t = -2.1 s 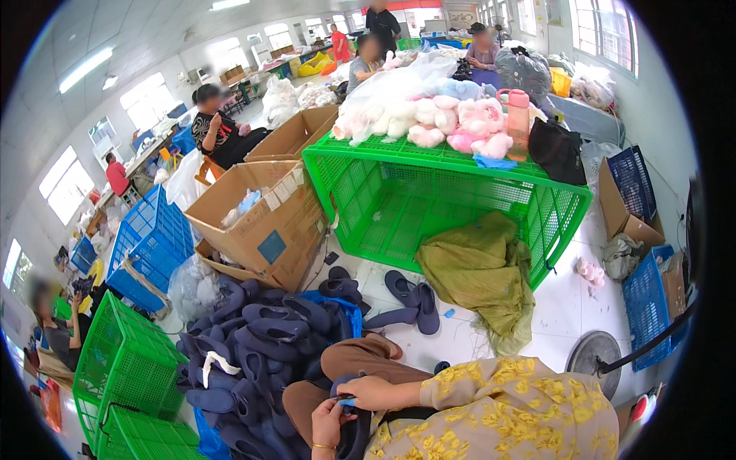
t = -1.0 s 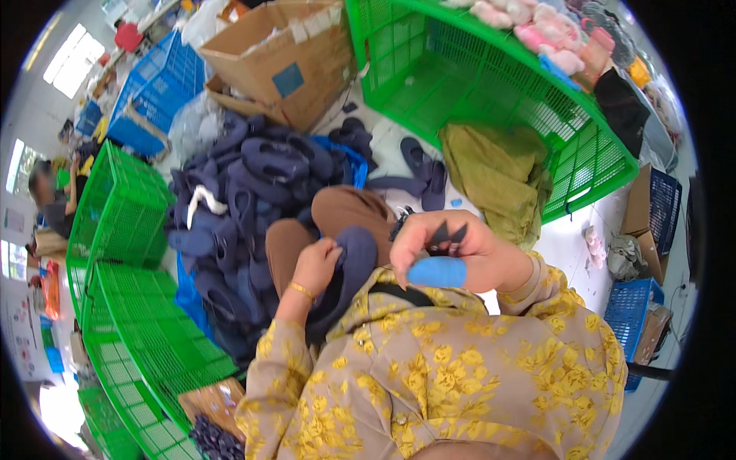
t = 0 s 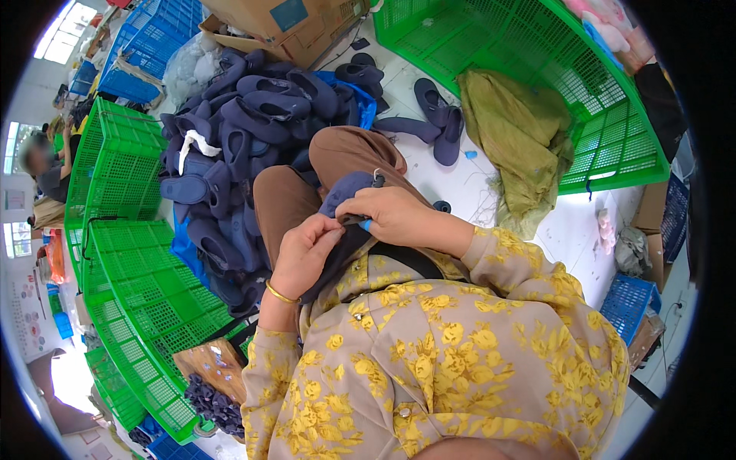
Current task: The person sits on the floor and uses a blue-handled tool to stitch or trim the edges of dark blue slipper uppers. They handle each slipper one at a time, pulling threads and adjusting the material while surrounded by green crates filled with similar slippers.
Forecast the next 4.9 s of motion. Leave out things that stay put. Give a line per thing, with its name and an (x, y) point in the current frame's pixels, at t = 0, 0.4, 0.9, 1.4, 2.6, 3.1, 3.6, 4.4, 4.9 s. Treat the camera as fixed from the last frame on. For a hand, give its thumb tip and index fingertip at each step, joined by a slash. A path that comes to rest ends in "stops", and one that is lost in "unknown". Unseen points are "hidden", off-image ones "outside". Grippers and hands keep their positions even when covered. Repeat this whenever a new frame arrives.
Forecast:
navy blue slipper: (342, 224) (342, 237) (338, 223) (338, 219) (357, 220) (344, 221) (343, 220) (355, 224) (361, 220)
black thread snips: (362, 210) (370, 192) (415, 152) (418, 152) (463, 371) (376, 234) (379, 226) (466, 147) (498, 133)
left hand: (336, 232)/(339, 232) (330, 223)/(332, 225) (318, 215)/(309, 224) (329, 209)/(310, 209) (370, 240)/(358, 241) (350, 251)/(351, 248) (357, 245)/(355, 244) (359, 237)/(356, 236) (359, 222)/(359, 219)
right hand: (363, 221)/(346, 216) (351, 196)/(345, 193) (395, 153)/(394, 160) (400, 151)/(400, 155) (481, 368)/(439, 404) (388, 239)/(363, 237) (375, 237)/(369, 227) (450, 146)/(443, 148) (483, 130)/(469, 132)

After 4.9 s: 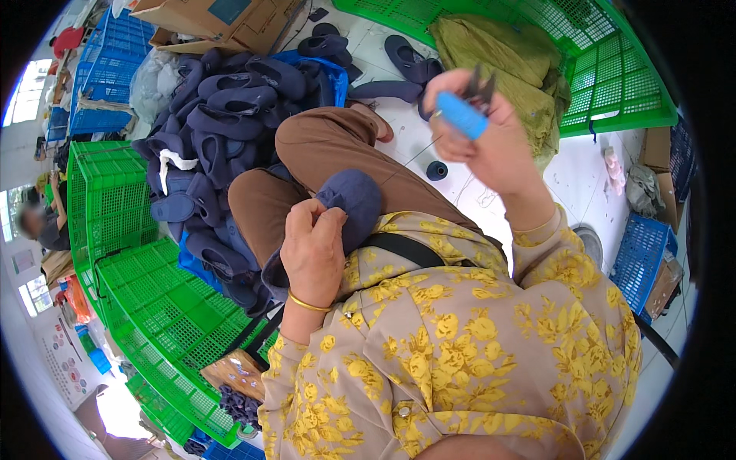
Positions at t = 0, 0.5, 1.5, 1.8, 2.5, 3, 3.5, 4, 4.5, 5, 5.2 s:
navy blue slipper: (340, 215) (338, 222) (325, 233) (152, 332) hidden hidden hidden hidden hidden hidden hidden
navy blue slipper: hidden hidden hidden hidden hidden (313, 205) (258, 239) (296, 221) (290, 208) stops
black thread snips: (477, 94) (373, 198) (401, 158) (406, 124) (367, 130) (376, 126) (365, 128) (364, 120) (383, 152) (353, 206) (356, 202)
left hand: (338, 217)/(337, 215) (328, 218)/(330, 221) (315, 290)/(308, 278) (155, 357)/(154, 348) (286, 235)/(289, 233) (303, 201)/(306, 210) (244, 246)/(250, 234) (310, 272)/(280, 250) (301, 254)/(296, 252) (326, 260)/(325, 256) (329, 259)/(325, 251)
right hand: (457, 94)/(440, 98) (372, 209)/(371, 194) (388, 160)/(394, 159) (388, 123)/(394, 143) (353, 132)/(359, 129) (366, 126)/(372, 126) (354, 133)/(359, 133) (344, 127)/(349, 127) (362, 176)/(367, 160) (343, 218)/(347, 208) (344, 216)/(349, 205)

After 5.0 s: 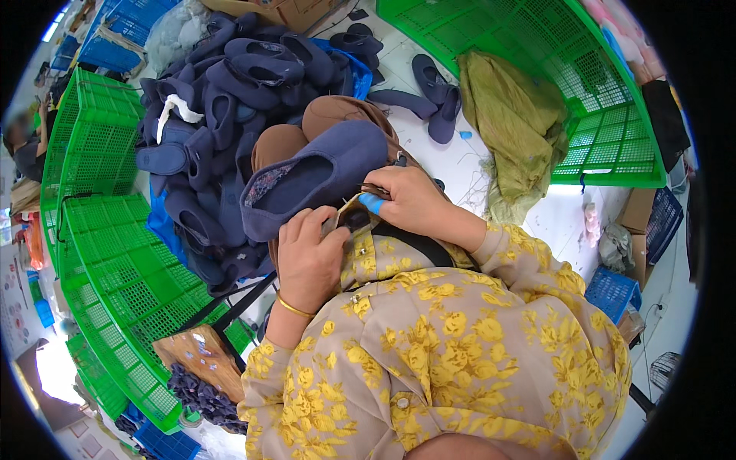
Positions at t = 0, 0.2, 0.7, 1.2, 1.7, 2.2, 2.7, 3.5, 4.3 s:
black thread snips: (377, 190) (380, 187) (395, 202) (396, 222) (398, 237) (402, 248) (400, 253) (394, 252) (391, 245)
small navy fabric bow: (354, 221) (354, 221) (348, 232) (339, 239) (347, 252) (354, 261) (355, 265) (355, 273) (359, 271)
left hand: (337, 238)/(338, 233) (337, 239)/(336, 229) (333, 247)/(327, 231) (329, 249)/(323, 229) (330, 260)/(326, 252) (327, 269)/(328, 268) (330, 270)/(330, 270) (343, 271)/(336, 258) (350, 268)/(347, 253)
right hand: (365, 199)/(369, 191) (366, 198)/(372, 188) (377, 235)/(364, 208) (385, 240)/(362, 217) (402, 242)/(360, 235) (403, 255)/(370, 253) (407, 260)/(385, 257) (394, 263)/(358, 262) (388, 266)/(366, 264)

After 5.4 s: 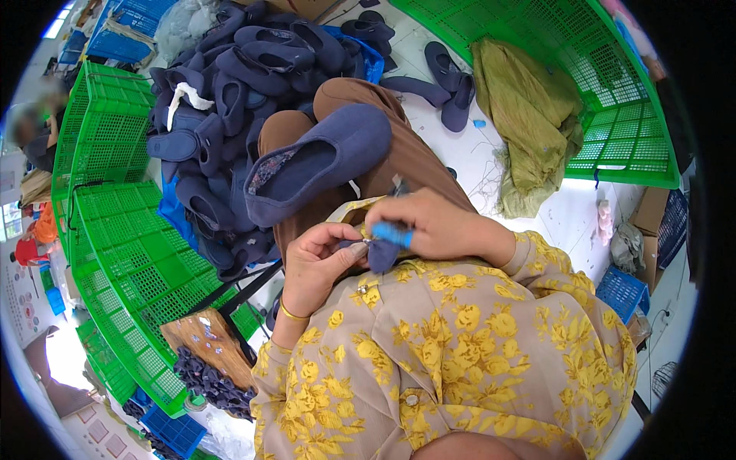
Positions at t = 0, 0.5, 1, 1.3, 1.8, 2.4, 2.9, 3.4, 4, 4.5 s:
navy blue slipper: (319, 163) (319, 163) (319, 163) (319, 163) (319, 163) (319, 163) (319, 163) (337, 176) stops
black thread snips: (397, 216) (392, 209) (379, 199) (390, 208) (392, 205) (592, 71) (417, 187) (398, 157) (393, 160) (392, 167)
small navy fabric bow: (370, 250) (350, 235) (345, 230) (351, 234) (350, 235) (363, 228) (365, 182) (368, 162) (363, 167) (360, 166)
left hand: (357, 246)/(357, 234) (352, 235)/(349, 221) (345, 231)/(341, 218) (351, 231)/(348, 220) (357, 231)/(355, 220) (345, 231)/(347, 222) (335, 188)/(336, 179) (344, 174)/(353, 176) (347, 179)/(352, 176) (355, 168)/(352, 178)
right hand: (384, 235)/(379, 219) (385, 228)/(361, 221) (367, 237)/(365, 233) (377, 229)/(365, 221) (384, 232)/(360, 228) (578, 65)/(558, 65) (410, 193)/(398, 178) (381, 165)/(381, 172) (376, 171)/(375, 181) (374, 172)/(376, 177)

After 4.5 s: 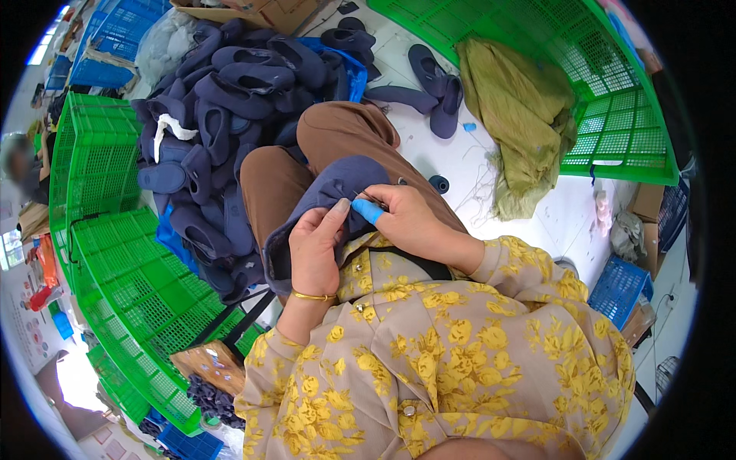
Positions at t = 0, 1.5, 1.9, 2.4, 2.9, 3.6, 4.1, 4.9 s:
black thread snips: (377, 199) (391, 201) (375, 214) (367, 211) (366, 210) (357, 200) (549, 58) (385, 230)
small navy fabric bow: (345, 201) (339, 210) (337, 209) (337, 209) (337, 209) (340, 213) (340, 228) (349, 223)
left hand: (339, 205)/(337, 214) (337, 204)/(339, 210) (334, 210)/(335, 212) (334, 210)/(337, 211) (332, 214)/(338, 212) (343, 220)/(348, 217) (344, 228)/(348, 222) (346, 226)/(354, 220)
right hand: (360, 206)/(362, 209) (372, 208)/(369, 199) (370, 223)/(361, 211) (371, 218)/(358, 207) (365, 217)/(358, 205) (353, 196)/(348, 187) (518, 61)/(499, 56) (399, 230)/(369, 217)

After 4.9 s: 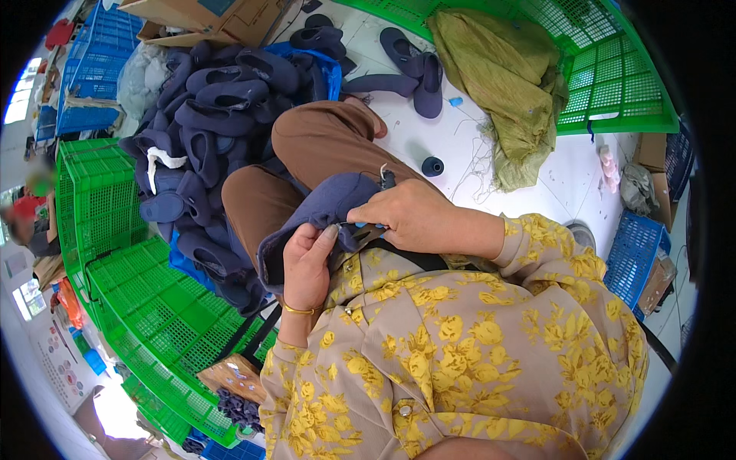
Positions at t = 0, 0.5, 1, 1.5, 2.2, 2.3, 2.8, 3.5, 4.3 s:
navy blue slipper: (314, 221) (312, 221) (313, 223) (313, 223) (311, 220) (312, 220) (303, 224) (295, 225) (264, 216)
black thread snips: (370, 228) (362, 233) (361, 234) (368, 214) (364, 204) (362, 198) (341, 206) (334, 190) (325, 224)
small navy fabric bow: (333, 227) (338, 225) (343, 217) (350, 219) (348, 214) (348, 211) hidden hidden hidden
left hand: (331, 230)/(339, 222) (337, 227)/(336, 228) (344, 226)/(336, 231) (339, 229)/(338, 226) (338, 223)/(345, 220) (337, 224)/(344, 223) (330, 221)/(333, 226) (325, 224)/(332, 216) (333, 242)/(324, 229)
right hand: (385, 225)/(352, 217) (372, 231)/(368, 226) (376, 234)/(372, 227) (381, 213)/(360, 210) (370, 206)/(353, 202) (363, 208)/(353, 198) (341, 220)/(322, 193) (339, 226)/(327, 221) (299, 239)/(294, 233)

